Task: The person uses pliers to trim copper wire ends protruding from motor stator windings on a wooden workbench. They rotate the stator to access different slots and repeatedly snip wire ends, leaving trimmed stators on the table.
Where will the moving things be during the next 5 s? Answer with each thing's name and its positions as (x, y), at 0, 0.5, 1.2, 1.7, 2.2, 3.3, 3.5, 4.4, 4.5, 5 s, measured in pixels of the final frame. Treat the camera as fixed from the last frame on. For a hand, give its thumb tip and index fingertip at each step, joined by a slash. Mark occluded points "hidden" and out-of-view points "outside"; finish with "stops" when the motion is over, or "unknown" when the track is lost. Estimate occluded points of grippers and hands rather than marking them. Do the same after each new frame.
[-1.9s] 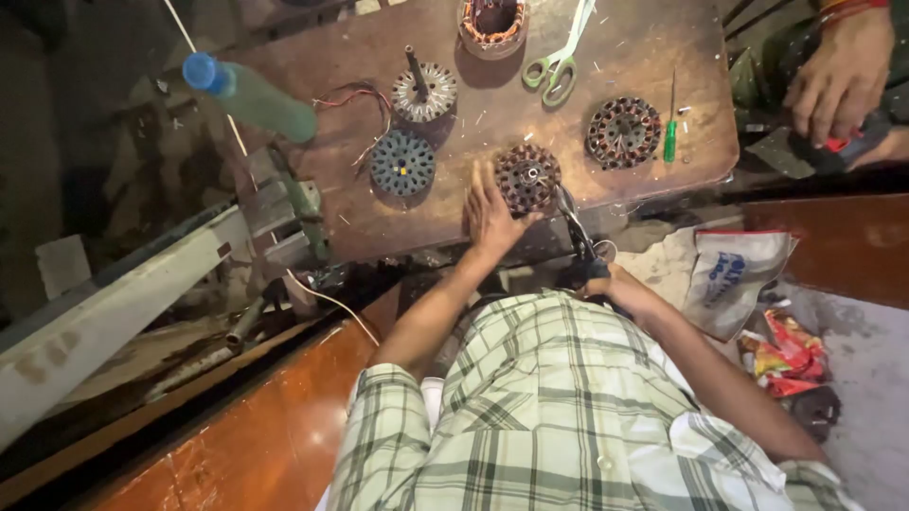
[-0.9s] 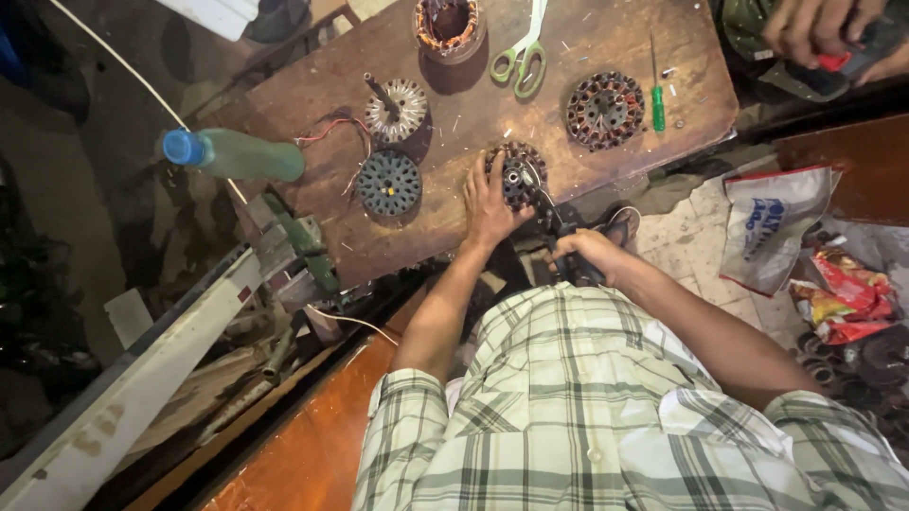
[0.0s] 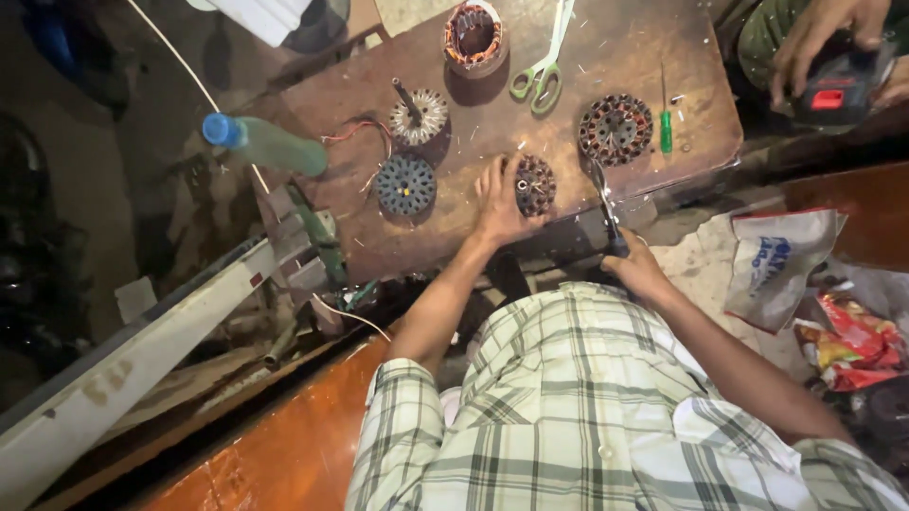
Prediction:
copper-wound stator with hollow shaft: (527, 186) (514, 188) (507, 189) (513, 178) (515, 174) (512, 172) (515, 176) stops
dark-handled cutting pliers: (608, 212) (589, 214) (592, 216) (569, 233) (561, 240) (553, 233) (569, 241) (552, 237) (552, 238) (562, 243)
left hand: (543, 222)/(514, 157) (520, 190)/(519, 185) (470, 104)/(464, 108) (519, 162)/(494, 146) (512, 156)/(504, 140) (507, 159)/(501, 141) (507, 160)/(499, 140) (503, 167)/(505, 150) (504, 166)/(503, 149) (509, 163)/(508, 144)
right hand: (606, 261)/(603, 234) (589, 260)/(602, 228) (592, 264)/(601, 231) (589, 281)/(574, 260) (592, 290)/(581, 288) (570, 276)/(571, 265) (582, 288)/(574, 275) (573, 278)/(571, 273) (568, 281)/(564, 270) (583, 289)/(573, 288)

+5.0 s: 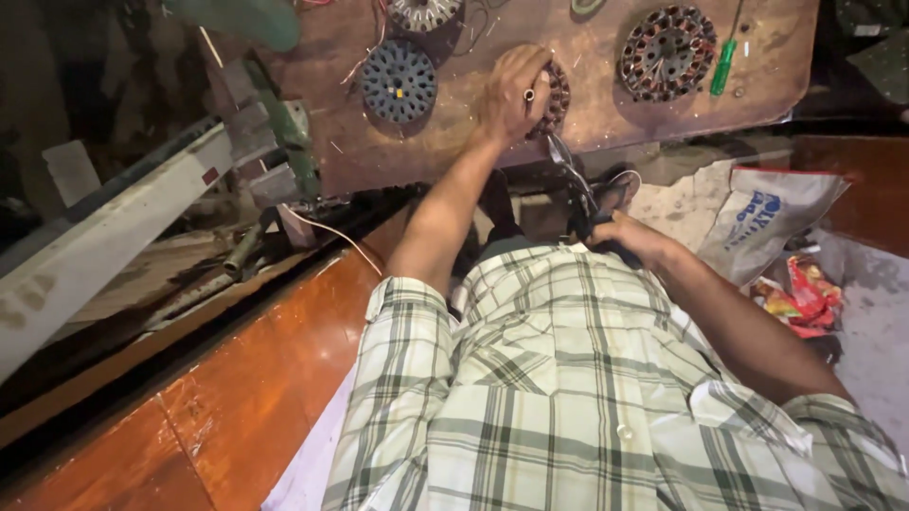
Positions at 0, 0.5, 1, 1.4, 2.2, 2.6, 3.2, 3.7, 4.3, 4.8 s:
copper-wound stator with hollow shaft: (540, 98) (534, 89) (535, 83) (538, 92) (536, 91) (530, 77) (531, 81) (532, 82) (533, 90) (524, 91)
dark-handled cutting pliers: (577, 180) (570, 168) (557, 167) (572, 179) (559, 171) (567, 173) (569, 169) (561, 163) (572, 180) (563, 176)
left hand: (539, 73)/(542, 48) (539, 75)/(548, 47) (535, 72)/(536, 38) (532, 69)/(530, 36) (528, 70)/(533, 37) (528, 65)/(527, 34) (525, 65)/(529, 34) (528, 66)/(533, 33) (528, 72)/(527, 37) (526, 69)/(536, 40)
right hand: (590, 236)/(577, 232) (585, 217)/(574, 200) (566, 218)/(568, 203) (584, 233)/(571, 230) (567, 214)/(561, 204) (579, 231)/(569, 227) (583, 216)/(563, 208) (566, 212)/(564, 208) (584, 229)/(569, 229) (572, 218)/(557, 208)

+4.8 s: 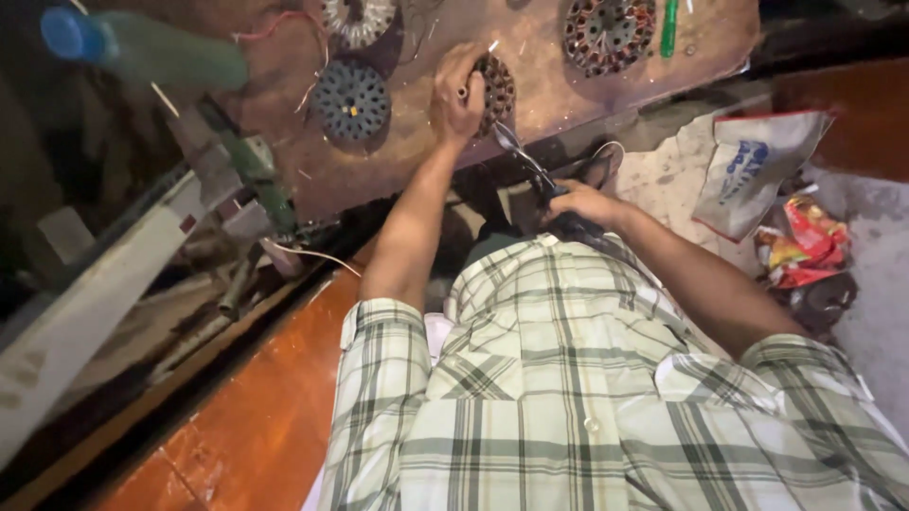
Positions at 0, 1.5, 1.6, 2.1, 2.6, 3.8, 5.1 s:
dark-handled cutting pliers: (535, 169) (532, 160) (533, 160) (528, 159) (577, 171) (535, 158) (538, 162)
right hand: (550, 209)/(536, 201) (551, 207)/(543, 202) (548, 203)/(540, 198) (542, 207)/(538, 201) (582, 233)/(571, 197) (560, 209)/(550, 205) (557, 205)/(551, 207)

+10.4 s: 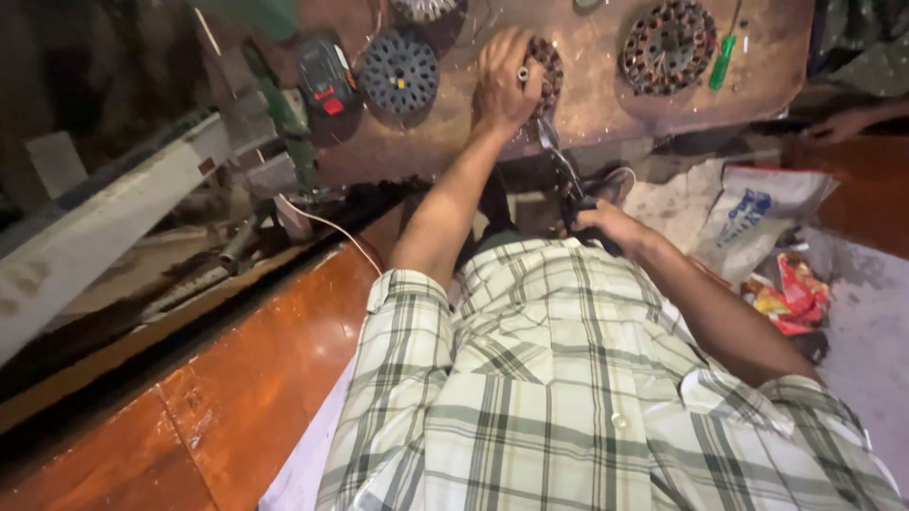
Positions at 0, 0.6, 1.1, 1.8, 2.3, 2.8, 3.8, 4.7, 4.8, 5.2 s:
right hand: (576, 224)/(564, 224) (574, 211)/(561, 210) (561, 207)/(564, 198) (565, 207)/(566, 198) (575, 220)/(564, 222) (580, 216)/(558, 207) (573, 222)/(561, 207) (562, 211)/(558, 208) (562, 208)/(566, 205) (573, 214)/(565, 206)

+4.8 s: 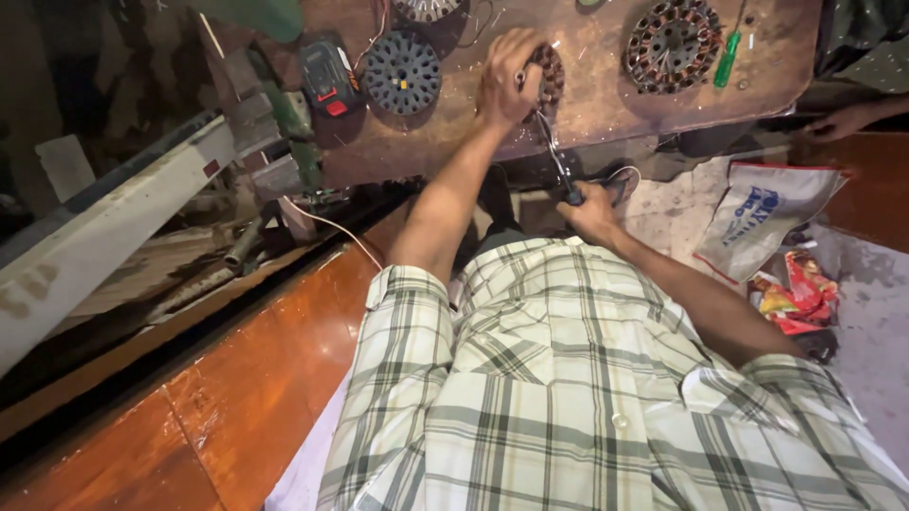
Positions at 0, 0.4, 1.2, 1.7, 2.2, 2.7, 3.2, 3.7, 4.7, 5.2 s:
copper-wound stator with hollow shaft: (535, 80) (536, 71) (537, 72) (531, 73) (532, 75) (530, 76) (532, 80) (534, 83) (534, 76) (544, 99)
dark-handled cutting pliers: (558, 163) (568, 154) (571, 151) (559, 152) (560, 148) (562, 153) (568, 160) (565, 156) (558, 155) (575, 176)
left hand: (532, 65)/(537, 31) (535, 63)/(527, 25) (530, 70)/(533, 32) (529, 75)/(534, 35) (526, 67)/(531, 30) (529, 75)/(537, 36) (533, 71)/(536, 35) (534, 78)/(541, 40) (531, 72)/(537, 32) (543, 87)/(546, 50)
right hand: (562, 206)/(567, 203) (574, 212)/(566, 204) (580, 200)/(574, 202) (568, 193)/(575, 192) (569, 192)/(568, 195) (574, 202)/(575, 214) (583, 203)/(570, 207) (575, 199)/(572, 198) (567, 189)/(577, 181) (585, 221)/(583, 223)

